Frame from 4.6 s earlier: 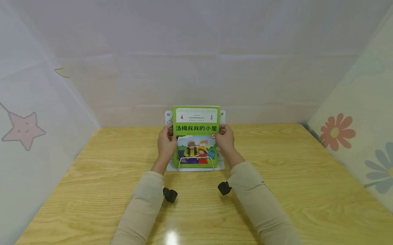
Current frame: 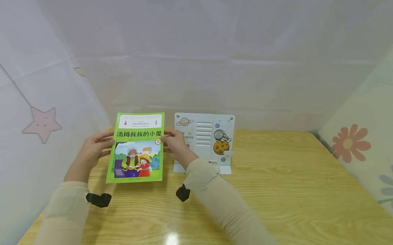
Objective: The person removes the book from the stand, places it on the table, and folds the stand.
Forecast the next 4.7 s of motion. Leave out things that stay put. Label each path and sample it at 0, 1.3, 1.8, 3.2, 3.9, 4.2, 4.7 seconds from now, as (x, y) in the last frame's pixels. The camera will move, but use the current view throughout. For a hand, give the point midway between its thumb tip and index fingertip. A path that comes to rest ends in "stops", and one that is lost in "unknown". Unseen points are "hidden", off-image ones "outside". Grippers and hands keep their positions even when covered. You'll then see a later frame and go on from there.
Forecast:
green illustrated book: (138, 147) (133, 164) (135, 166) stops
left hand: (118, 136) (119, 154) (121, 157) (116, 156) (123, 145) (136, 142) (150, 143)
right hand: (164, 135) (160, 158) (162, 160) (158, 164) (167, 161) (178, 158) (197, 154)

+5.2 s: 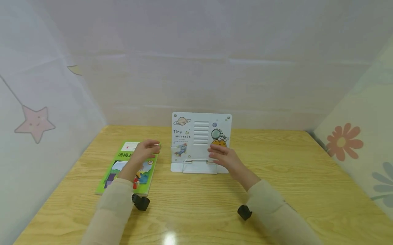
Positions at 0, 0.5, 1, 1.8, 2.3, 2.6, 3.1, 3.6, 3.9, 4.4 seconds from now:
left hand: (163, 145) (172, 143) (179, 144) (184, 145) (184, 146) (183, 147) (183, 150) (183, 152) (184, 155) (185, 159)
right hand: (214, 150) (229, 149) (236, 147) (226, 149) (226, 148) (227, 147) (228, 146) (229, 144) (229, 143) (228, 139)

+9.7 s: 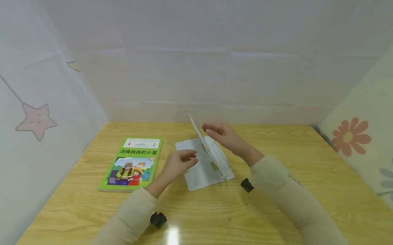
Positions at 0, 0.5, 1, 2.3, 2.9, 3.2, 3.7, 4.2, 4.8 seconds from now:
white space-themed folding book stand: (204, 152) (204, 152) (203, 153) (203, 153) (210, 151) (211, 152) (212, 152) (210, 152) (203, 153)
left hand: (201, 157) (196, 154) (194, 160) stops
right hand: (208, 129) (210, 143) (211, 150) (214, 153) (226, 149) (229, 147) (230, 147) (225, 148) (212, 153)

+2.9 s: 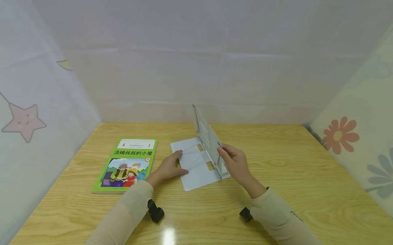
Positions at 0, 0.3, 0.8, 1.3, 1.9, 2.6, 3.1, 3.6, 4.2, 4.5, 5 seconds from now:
white space-themed folding book stand: (206, 151) (207, 151) (208, 152) (206, 152) (199, 153) (195, 151) (194, 152) (192, 155) (189, 157) (189, 159) (189, 162)
right hand: (221, 148) (225, 147) (226, 147) (221, 147) (208, 153) (199, 159) (191, 166) (184, 173) (179, 179) (178, 182) (177, 189)

